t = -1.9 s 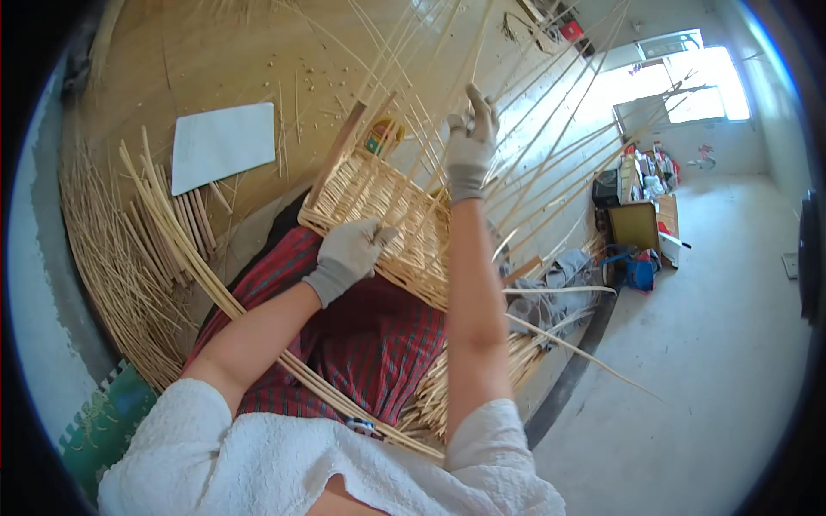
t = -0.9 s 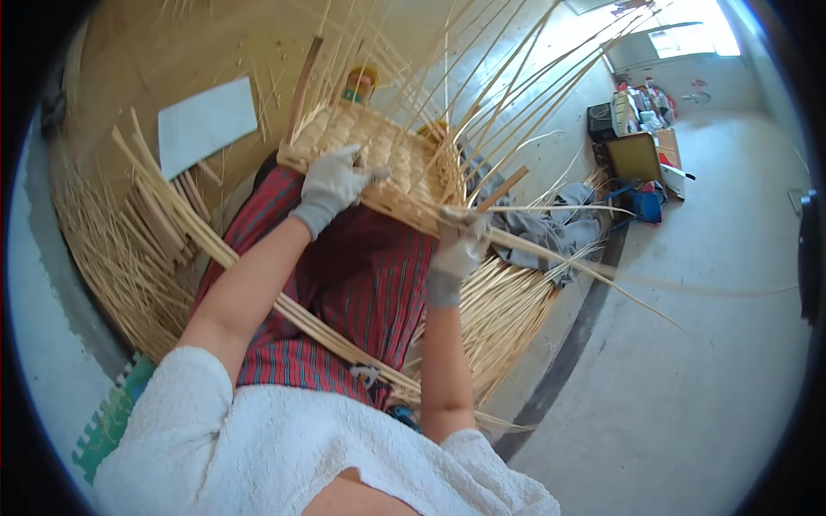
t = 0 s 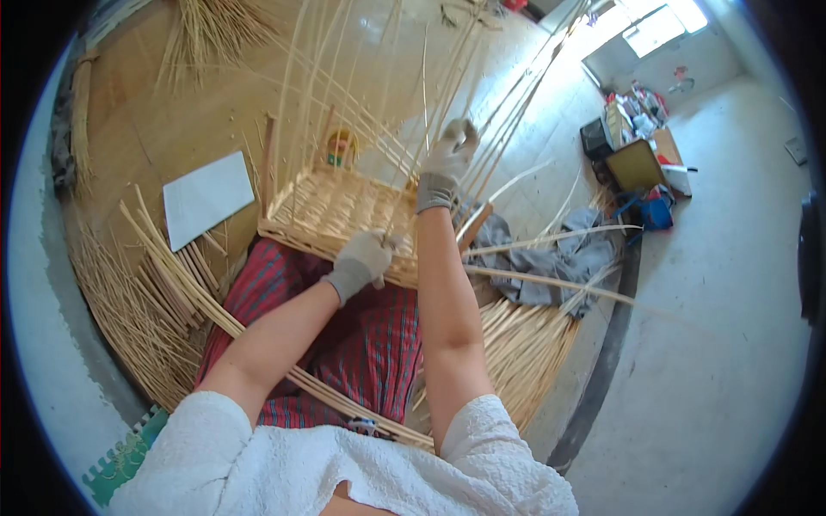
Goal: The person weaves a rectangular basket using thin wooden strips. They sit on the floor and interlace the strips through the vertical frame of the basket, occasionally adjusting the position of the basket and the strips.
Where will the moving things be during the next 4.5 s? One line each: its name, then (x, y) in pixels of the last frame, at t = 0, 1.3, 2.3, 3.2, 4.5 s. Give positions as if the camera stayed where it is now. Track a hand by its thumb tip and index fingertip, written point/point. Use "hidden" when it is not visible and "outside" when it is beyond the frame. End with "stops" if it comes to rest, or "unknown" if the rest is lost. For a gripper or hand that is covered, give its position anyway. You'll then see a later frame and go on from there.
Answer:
rectangular woven basket: (351, 222) (361, 228) (344, 289) (339, 270) (342, 280)
long thin wooden strip: (467, 116) (501, 303) stops
left hand: (399, 237)/(390, 252) (277, 212)/(276, 215) (248, 283)/(225, 244) (332, 298)/(349, 263) (288, 300)/(312, 279)
right hand: (450, 128)/(461, 122) (463, 237)/(475, 252) (457, 308)/(508, 293) (355, 301)/(392, 267) (357, 435)/(349, 422)

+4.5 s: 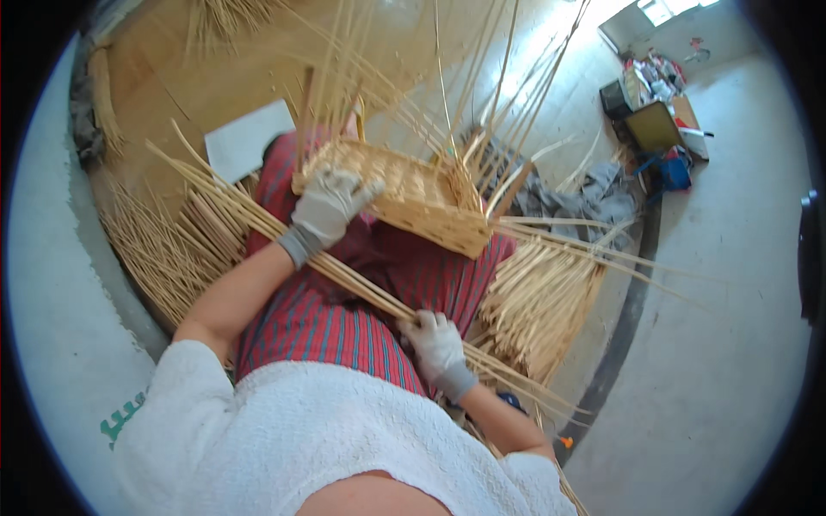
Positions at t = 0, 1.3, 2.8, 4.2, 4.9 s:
small white tape measure: (410, 330) (468, 234) (536, 192) hidden (415, 344)
long thin wooden strip: hidden hidden hidden (368, 291) (399, 220)
bunch of long wooden strips: (342, 273) (342, 273) (342, 273) (367, 294) (319, 271)
left hand: (352, 203)/(376, 184) (310, 165)/(310, 159) (294, 63)/(293, 51) (353, 277)/(350, 271) (303, 214)/(303, 207)
right hand: (410, 339)/(403, 326) (458, 227)/(465, 231) (525, 185)/(522, 186) (393, 336)/(392, 326) (515, 242)/(512, 234)

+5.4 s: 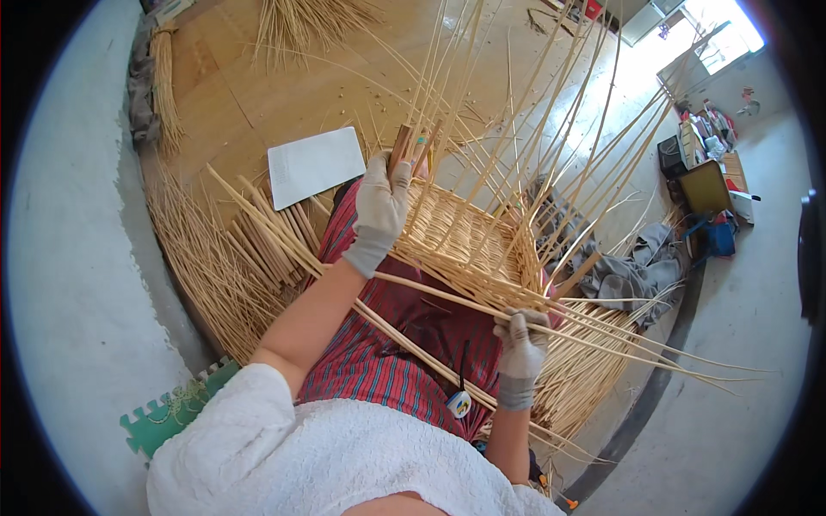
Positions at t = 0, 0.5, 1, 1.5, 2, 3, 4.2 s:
long thin wooden strip: (478, 307) (493, 313) (534, 331) (525, 343) (518, 317) (490, 121) (544, 316)
left hand: (404, 163)/(400, 165) (381, 151)/(390, 182) (376, 235)/(380, 210) (370, 237)/(373, 217) (369, 235)/(371, 217) (428, 234)/(422, 244) (466, 279)/(457, 279)
right hand: (518, 317)/(523, 314) (525, 320)/(528, 318) (561, 346)/(565, 345) (533, 351)/(542, 349) (517, 315)/(525, 310) (473, 130)/(485, 102) (546, 306)/(552, 303)

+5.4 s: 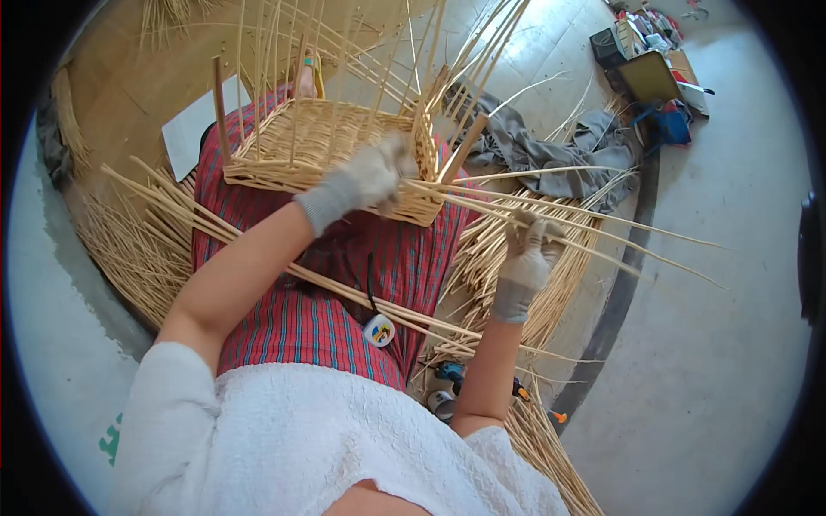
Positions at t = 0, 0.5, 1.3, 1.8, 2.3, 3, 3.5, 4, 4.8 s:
rectangular woven basket: (336, 155) (338, 157) (353, 162) (335, 157) (346, 166) (336, 177) (328, 165) (299, 183) (305, 162)
long thin wooden strip: (497, 214) (509, 171) (508, 184) (316, 198) (476, 109) hidden hidden hidden hidden
long thin wooden strip: hidden hidden hidden hidden hidden hidden hidden (289, 268) (249, 347)
bunch of long wooden strips: (329, 286) (329, 286) (329, 286) (329, 286) (329, 286) (329, 286) (329, 286) (298, 254) (278, 258)
left hand: (408, 168)/(409, 163) (421, 172)/(411, 184) (416, 218)/(455, 159) (439, 201)/(441, 166) (511, 112)/(497, 91) (288, 237)/(302, 202) (244, 189)/(255, 175) (250, 192)/(240, 171) (184, 196)/(170, 170)
right hand: (537, 223)/(543, 218) (558, 143)/(561, 133) (550, 171)/(548, 161) (384, 191)/(397, 159) (433, 169)/(456, 172) (470, 199)/(493, 198) (469, 168)/(494, 158) (298, 278)/(300, 261) (198, 351)/(183, 299)

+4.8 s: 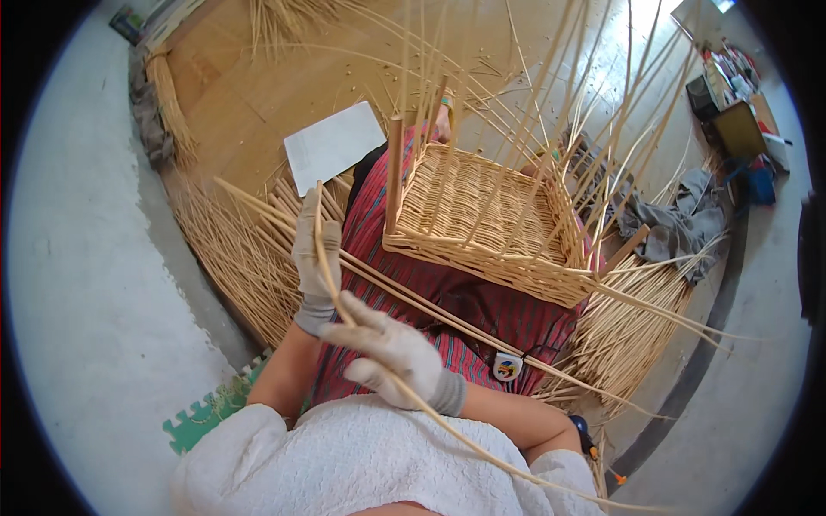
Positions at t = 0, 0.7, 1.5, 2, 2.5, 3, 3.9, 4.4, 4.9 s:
rectangular woven basket: (488, 222) (499, 225) (454, 237) (459, 221) (474, 220) (477, 228) (460, 213) (461, 224) (475, 223)
long thin wooden strip: (394, 381) (379, 366) (512, 267) (523, 265) (524, 269) (433, 357) (463, 113) (517, 283) (573, 288)
left hand: (334, 221)/(317, 191) (380, 202)/(398, 199) (360, 175)/(393, 220) (377, 178)/(406, 220) (429, 256)/(408, 228) (434, 253)/(411, 224) (432, 223)/(412, 232) (429, 216)/(400, 224) (360, 214)/(364, 212)
right hand: (349, 381)/(334, 327) (357, 364)/(356, 343) (507, 259)/(514, 266) (514, 256)/(521, 263) (508, 258)/(518, 269) (404, 323)/(414, 337) (463, 117)/(455, 101) (560, 290)/(530, 287) (586, 285)/(589, 277)

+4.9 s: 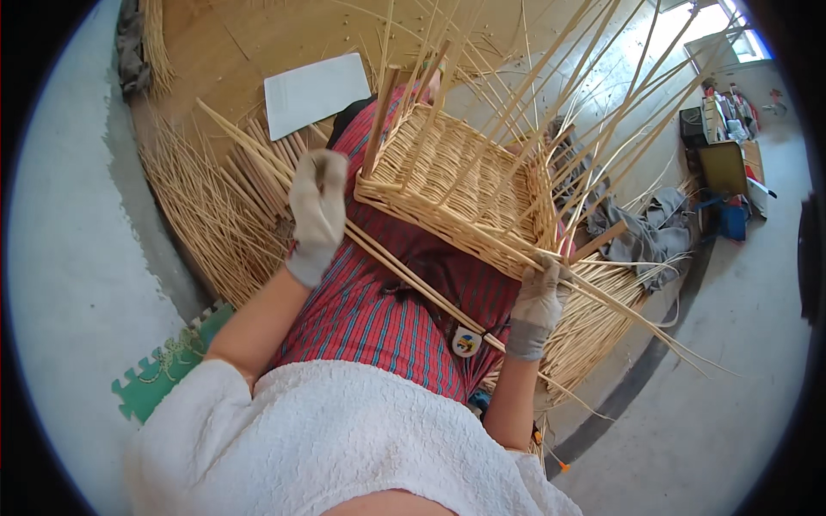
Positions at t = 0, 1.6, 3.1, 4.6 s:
rectangular woven basket: (458, 187) (458, 190) (490, 180) (525, 141)
long thin wooden strip: (542, 268) (577, 278) hidden hidden
left hand: (338, 160)/(342, 159) (495, 211)/(491, 201) (415, 71)/(421, 86) (450, 81)/(460, 81)
right hand: (556, 268)/(559, 261) (590, 279)/(595, 275) (598, 207)/(609, 209) (600, 195)/(612, 193)

